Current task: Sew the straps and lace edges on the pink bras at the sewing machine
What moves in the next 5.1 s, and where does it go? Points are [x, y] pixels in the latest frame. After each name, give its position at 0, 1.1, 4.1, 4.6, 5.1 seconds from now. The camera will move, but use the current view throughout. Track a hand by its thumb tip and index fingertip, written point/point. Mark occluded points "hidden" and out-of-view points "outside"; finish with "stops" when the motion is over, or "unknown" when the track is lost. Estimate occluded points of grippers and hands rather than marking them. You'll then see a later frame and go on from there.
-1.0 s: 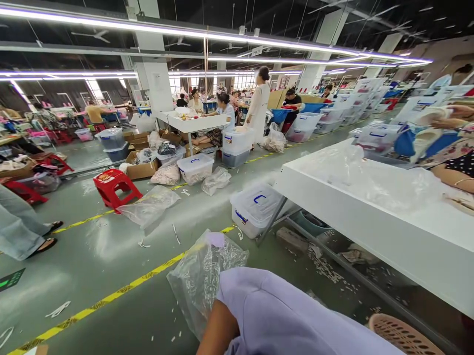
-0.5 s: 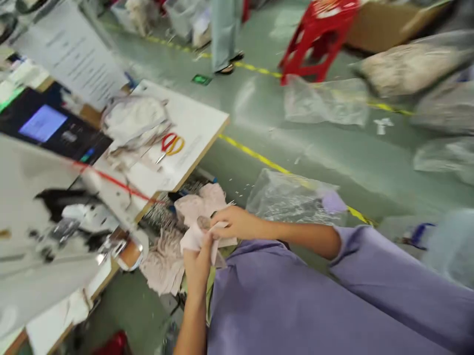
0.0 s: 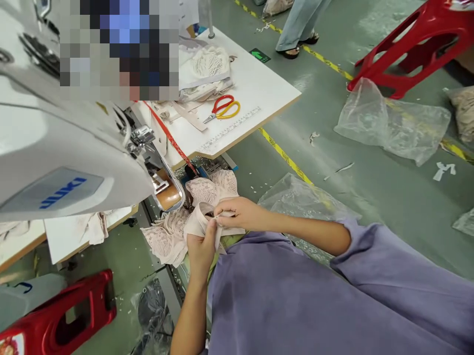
pink lace bra: [205, 223] [175, 237] hidden hidden [200, 209]
left hand: [212, 218]/[214, 216] [149, 263]/[147, 264] unknown
right hand: [217, 219]/[216, 221] [225, 200]/[225, 201] unknown

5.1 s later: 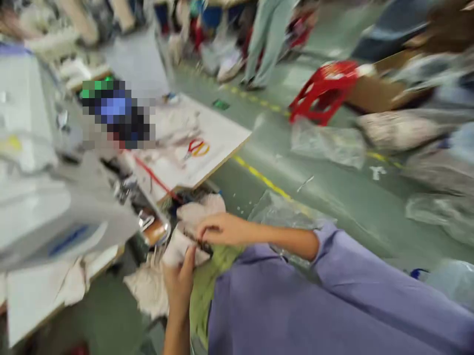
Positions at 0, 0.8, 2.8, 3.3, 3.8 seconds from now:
pink lace bra: [185, 245] [182, 250] [140, 266] [144, 260] [147, 256]

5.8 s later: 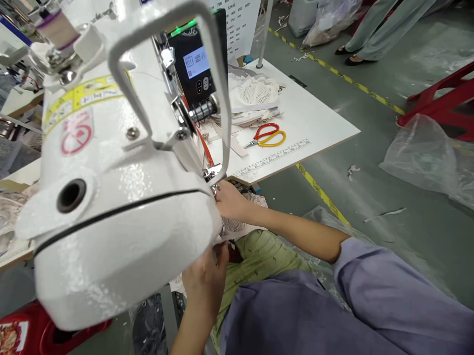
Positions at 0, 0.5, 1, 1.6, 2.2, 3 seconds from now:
pink lace bra: [230, 227] [217, 229] [212, 235] [238, 249] [277, 233] [278, 229]
left hand: [219, 241]/[206, 220] [221, 241]/[208, 219] [220, 244]/[200, 223] [272, 276]/[239, 249] [241, 246]/[235, 231] [246, 218]/[236, 204]
right hand: [202, 197]/[198, 194] [205, 196]/[196, 189] [203, 197]/[199, 190] [248, 242]/[247, 246] [318, 222]/[310, 224] [336, 212]/[331, 218]

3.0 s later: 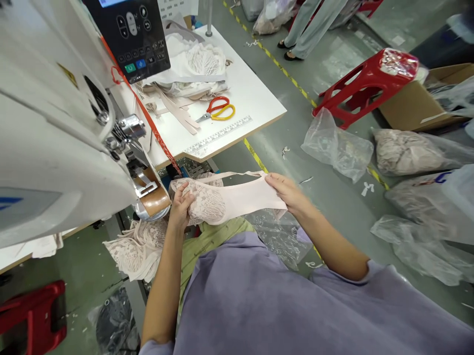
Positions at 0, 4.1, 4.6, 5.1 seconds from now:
pink lace bra: [224, 200] [205, 194] [206, 187] [203, 205]
right hand: [263, 177]/[261, 183] [205, 227]/[202, 216] [214, 218]/[205, 207] [208, 220]/[201, 204]

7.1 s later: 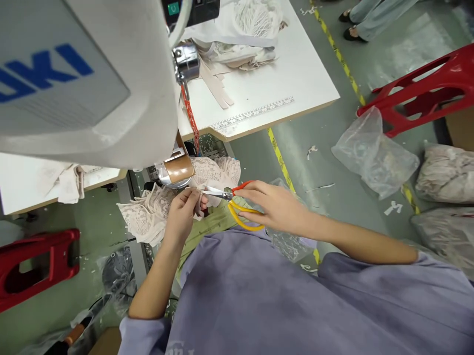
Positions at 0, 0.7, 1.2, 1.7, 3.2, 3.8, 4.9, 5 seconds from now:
pink lace bra: [207, 187] [202, 191] [199, 191] [201, 189] [190, 208] [166, 189] [166, 186] [171, 184]
red and yellow scissors: [238, 202] [241, 211] [225, 209] [242, 201] [250, 74] stops
left hand: [201, 189]/[204, 199] [197, 195]/[194, 205] [193, 195]/[195, 207] [190, 194]/[190, 206] [235, 267]/[188, 201] [187, 200]/[174, 172] [181, 198]/[170, 170] [180, 199]/[168, 171]
right hand: [241, 211]/[233, 195] [246, 221]/[235, 200] [228, 216]/[219, 199] [242, 202]/[234, 191] [197, 175]/[198, 187] [170, 137]/[170, 137] [165, 137]/[163, 136] [167, 137]/[167, 138]

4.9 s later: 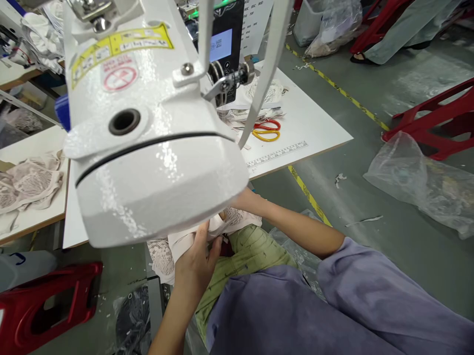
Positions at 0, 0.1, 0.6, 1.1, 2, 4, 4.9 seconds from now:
pink lace bra: [204, 229] [207, 226] [203, 227] [204, 224] [253, 238] [217, 234] [290, 260]
right hand: [205, 189]/[203, 187] [205, 187]/[205, 188] [217, 184]/[216, 184] [222, 202]/[223, 199] [252, 228]/[251, 236] [266, 211]/[269, 200] [279, 254]/[281, 254]

